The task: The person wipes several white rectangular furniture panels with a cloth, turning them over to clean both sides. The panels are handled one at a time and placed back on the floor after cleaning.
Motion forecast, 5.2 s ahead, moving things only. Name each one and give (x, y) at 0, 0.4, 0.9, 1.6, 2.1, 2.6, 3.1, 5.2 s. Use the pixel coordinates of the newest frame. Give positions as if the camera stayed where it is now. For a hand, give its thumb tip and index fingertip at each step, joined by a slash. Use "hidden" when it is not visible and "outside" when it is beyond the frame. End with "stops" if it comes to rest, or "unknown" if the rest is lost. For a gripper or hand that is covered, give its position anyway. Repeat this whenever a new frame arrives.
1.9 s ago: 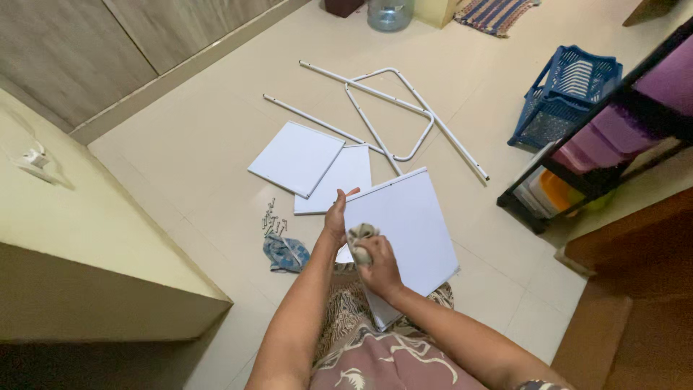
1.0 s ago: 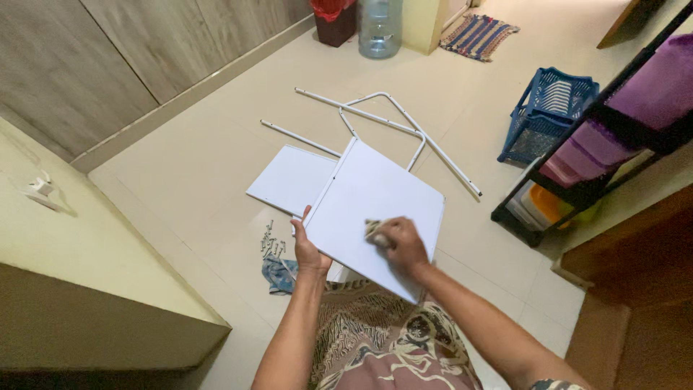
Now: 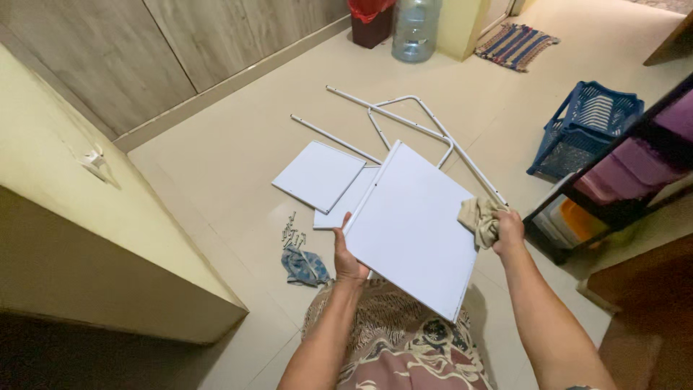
white rectangular panel: (415, 227) (427, 225) (415, 256) (414, 267) (417, 264) (412, 265) (400, 262) (397, 215)
beige cleaning cloth: (481, 221) (494, 219) (476, 216) (397, 219) (433, 214) (462, 208) (433, 282) (407, 187)
left hand: (335, 226)/(350, 212) (346, 240)/(359, 223) (364, 256)/(358, 249) (376, 246)/(378, 248) (378, 245)/(380, 248) (372, 243)/(376, 247) (359, 239)/(366, 243) (334, 226)/(355, 219)
right hand: (492, 210)/(497, 204) (500, 208)/(497, 199) (488, 211)/(488, 203) (401, 230)/(397, 217) (428, 218)/(433, 208) (459, 219)/(456, 208) (433, 288)/(433, 276) (406, 190)/(405, 196)

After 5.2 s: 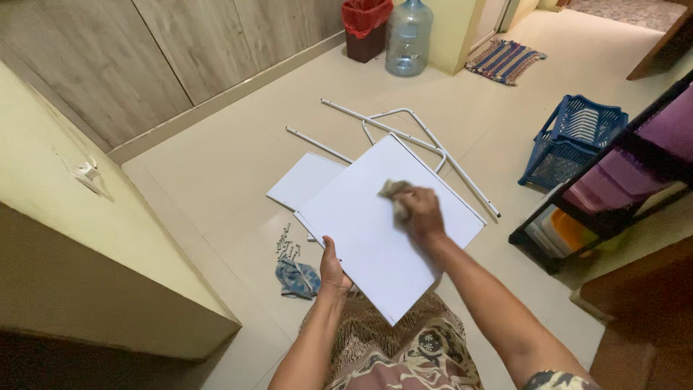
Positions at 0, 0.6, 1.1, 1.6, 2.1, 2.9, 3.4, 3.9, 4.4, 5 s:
white rectangular panel: (388, 224) (364, 217) (363, 221) (337, 205) (386, 220) (379, 252) (377, 255) (357, 253) (345, 228) (337, 238)
beige cleaning cloth: (397, 197) (378, 248) (444, 179) (439, 210) (422, 184) (392, 208) (455, 198) (438, 271) (414, 267) (368, 208)
left hand: (325, 235)/(346, 228) (302, 234)/(321, 230) (302, 238)/(322, 231) (284, 232)/(291, 220) (353, 244)/(351, 247) (361, 262)/(360, 259) (348, 267)/(346, 266) (352, 250)/(353, 237) (348, 211)/(338, 200) (364, 213)/(359, 209)
right hand: (397, 200)/(395, 206) (383, 255)/(375, 252) (443, 184)/(447, 171) (437, 222)/(439, 208) (416, 200)/(425, 184) (400, 218)/(397, 202) (457, 198)/(461, 188) (431, 250)/(422, 250) (407, 268)/(400, 253) (382, 223)/(364, 209)

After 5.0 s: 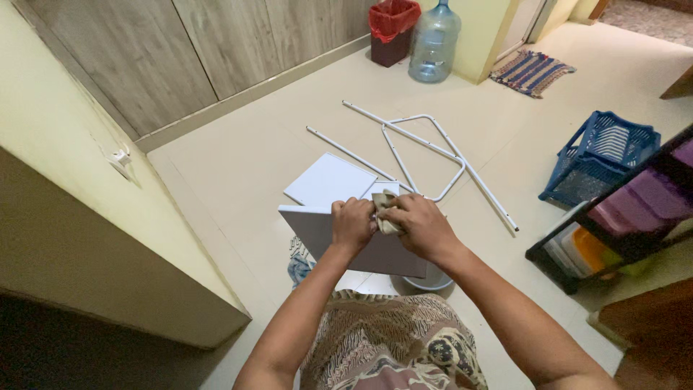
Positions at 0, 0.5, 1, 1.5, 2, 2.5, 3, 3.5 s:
white rectangular panel: (352, 241) (362, 248) (417, 264) (412, 238) (418, 238) (411, 233) (409, 239) (422, 244)
beige cleaning cloth: (386, 212) (442, 245) (432, 237) (443, 214) (434, 217) (415, 204) (453, 193) (389, 221)
left hand: (380, 218)/(375, 213) (388, 241)/(375, 227) (420, 236)/(418, 252) (407, 253)/(415, 220) (389, 245)/(383, 233) (380, 231)/(378, 230) (378, 242)/(375, 234) (378, 242)/(374, 237)
right hand: (398, 228)/(381, 213) (456, 236)/(436, 217) (436, 244)/(401, 205) (448, 212)/(432, 202) (435, 223)/(429, 201) (428, 208)/(427, 184) (471, 195)/(467, 180) (395, 239)/(389, 232)

